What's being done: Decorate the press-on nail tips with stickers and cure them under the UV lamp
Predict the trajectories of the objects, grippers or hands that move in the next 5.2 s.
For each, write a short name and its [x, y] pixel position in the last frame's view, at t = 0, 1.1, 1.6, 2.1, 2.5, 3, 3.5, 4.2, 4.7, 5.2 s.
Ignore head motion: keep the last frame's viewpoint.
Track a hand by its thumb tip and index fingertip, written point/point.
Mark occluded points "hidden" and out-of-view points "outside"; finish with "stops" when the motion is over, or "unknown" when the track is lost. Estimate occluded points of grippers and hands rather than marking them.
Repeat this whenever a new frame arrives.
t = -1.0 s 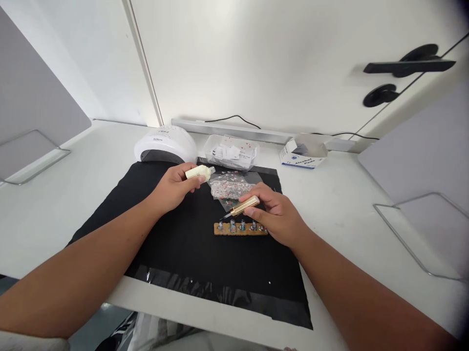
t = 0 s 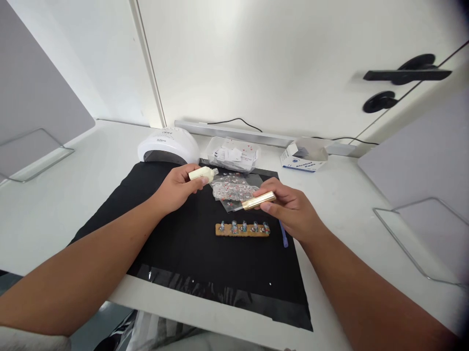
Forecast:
cream gel polish bottle: [202, 175] [212, 191] [213, 195] [212, 193] stops
gold polish cap with brush: [258, 201] [262, 187] [269, 185] [257, 206] [257, 206] [253, 207] [254, 208] [257, 200] [256, 207] [254, 208]
left hand: [209, 179]/[206, 181] [219, 198]/[214, 199] [219, 202]/[217, 201] [218, 200]/[215, 199] stops
right hand: [257, 203]/[252, 195] [264, 189]/[259, 182] [271, 182]/[265, 182] [257, 202]/[253, 206] [256, 200]/[253, 204] [252, 203]/[249, 207] [253, 203]/[250, 208] [256, 195]/[254, 200] [255, 203]/[252, 207] [252, 203]/[250, 208]

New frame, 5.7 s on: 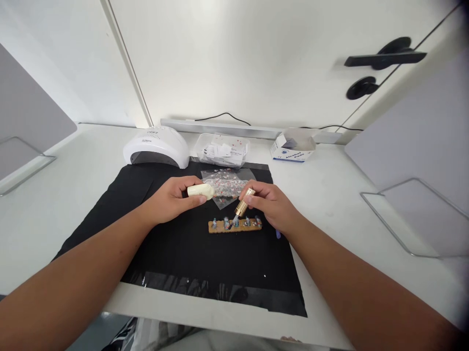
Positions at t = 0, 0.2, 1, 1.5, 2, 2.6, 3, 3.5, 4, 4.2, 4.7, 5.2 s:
gold polish cap with brush: [244, 203] [245, 202] [249, 197] [255, 181] [247, 184] [261, 184] [250, 203] [255, 197] [255, 194] [253, 200] [257, 196] [260, 194]
right hand: [242, 196]/[241, 202] [243, 196]/[243, 202] [249, 190]/[247, 195] [257, 177]/[252, 177] [250, 183]/[243, 181] [265, 176]/[261, 186] [248, 195]/[250, 204] [254, 188]/[256, 197] [254, 186]/[259, 196] [252, 191]/[255, 200] [255, 187]/[260, 197] [257, 185]/[267, 195]

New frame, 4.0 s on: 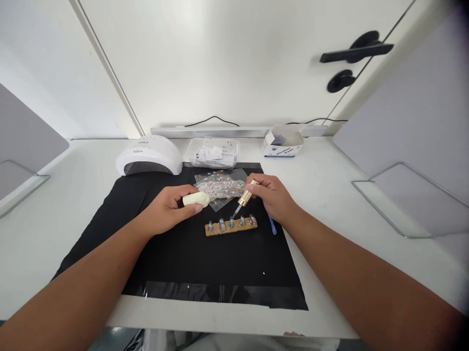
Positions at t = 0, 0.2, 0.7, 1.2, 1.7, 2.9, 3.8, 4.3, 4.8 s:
gold polish cap with brush: [247, 194] [245, 200] [249, 195] [252, 193] [250, 194] [247, 197] [249, 194] [252, 179] [244, 182]
right hand: [245, 186]/[251, 196] [243, 192]/[248, 200] [246, 187]/[252, 196] [248, 184]/[259, 194] [246, 185]/[264, 193] [242, 188]/[258, 197] [245, 184]/[260, 194] [257, 168]/[256, 183] [250, 175]/[245, 185]

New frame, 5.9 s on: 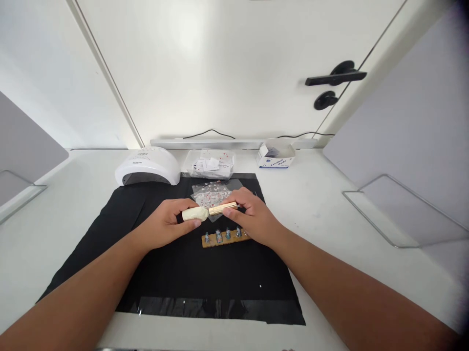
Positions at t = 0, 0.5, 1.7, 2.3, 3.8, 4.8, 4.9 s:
gold polish cap with brush: [222, 208] [250, 204] [251, 203] [251, 208] [233, 200] [254, 205] [254, 207]
right hand: [223, 209]/[220, 211] [249, 193]/[254, 201] [251, 194]/[255, 201] [249, 197]/[254, 205] [233, 200]/[232, 202] [250, 196]/[255, 202] [249, 198]/[254, 202]

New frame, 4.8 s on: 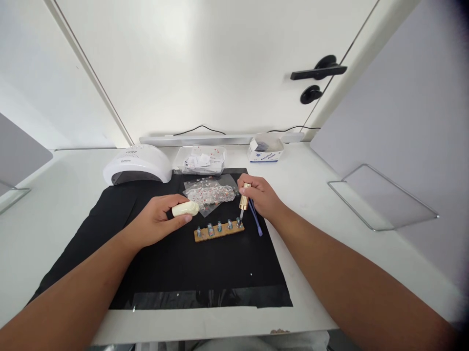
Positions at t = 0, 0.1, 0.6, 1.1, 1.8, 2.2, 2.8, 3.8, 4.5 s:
cream gel polish bottle: [185, 209] [185, 209] [186, 209] [186, 209] [186, 209] [185, 210] [185, 209] [185, 209] [178, 200]
gold polish cap with brush: [244, 198] [244, 200] [246, 198] [245, 198] [243, 198] [244, 195] [244, 195] [245, 186] [243, 174]
left hand: [192, 215]/[190, 212] [192, 215]/[190, 212] [192, 215]/[190, 212] [192, 215]/[191, 212] [192, 215]/[192, 212] [192, 215]/[192, 211] [192, 215]/[192, 211] [192, 214]/[191, 212] [187, 206]/[187, 204]
right hand: [240, 190]/[245, 195] [239, 191]/[244, 195] [241, 189]/[246, 195] [240, 190]/[246, 195] [239, 190]/[246, 194] [240, 187]/[247, 193] [241, 187]/[247, 193] [243, 177]/[247, 186] [248, 167]/[245, 178]

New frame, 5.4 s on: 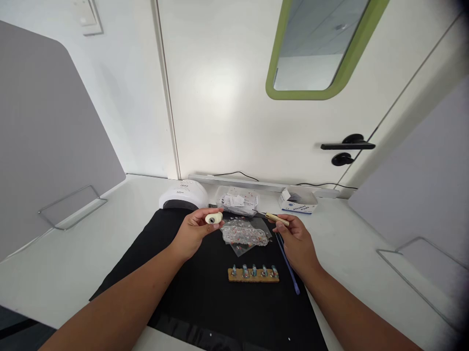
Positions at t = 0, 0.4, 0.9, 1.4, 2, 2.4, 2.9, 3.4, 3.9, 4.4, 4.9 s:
cream gel polish bottle: [213, 218] [215, 218] [208, 213] [195, 207] [188, 205] [184, 204] [201, 213] [189, 207] [192, 209] [219, 220] [220, 234]
left hand: [221, 223]/[219, 210] [222, 223]/[219, 211] [210, 211]/[212, 213] [193, 202]/[203, 204] [186, 201]/[186, 201] [181, 201]/[181, 197] [202, 213]/[199, 209] [192, 207]/[196, 198] [193, 206]/[196, 202] [222, 225]/[222, 215] [218, 241]/[222, 235]

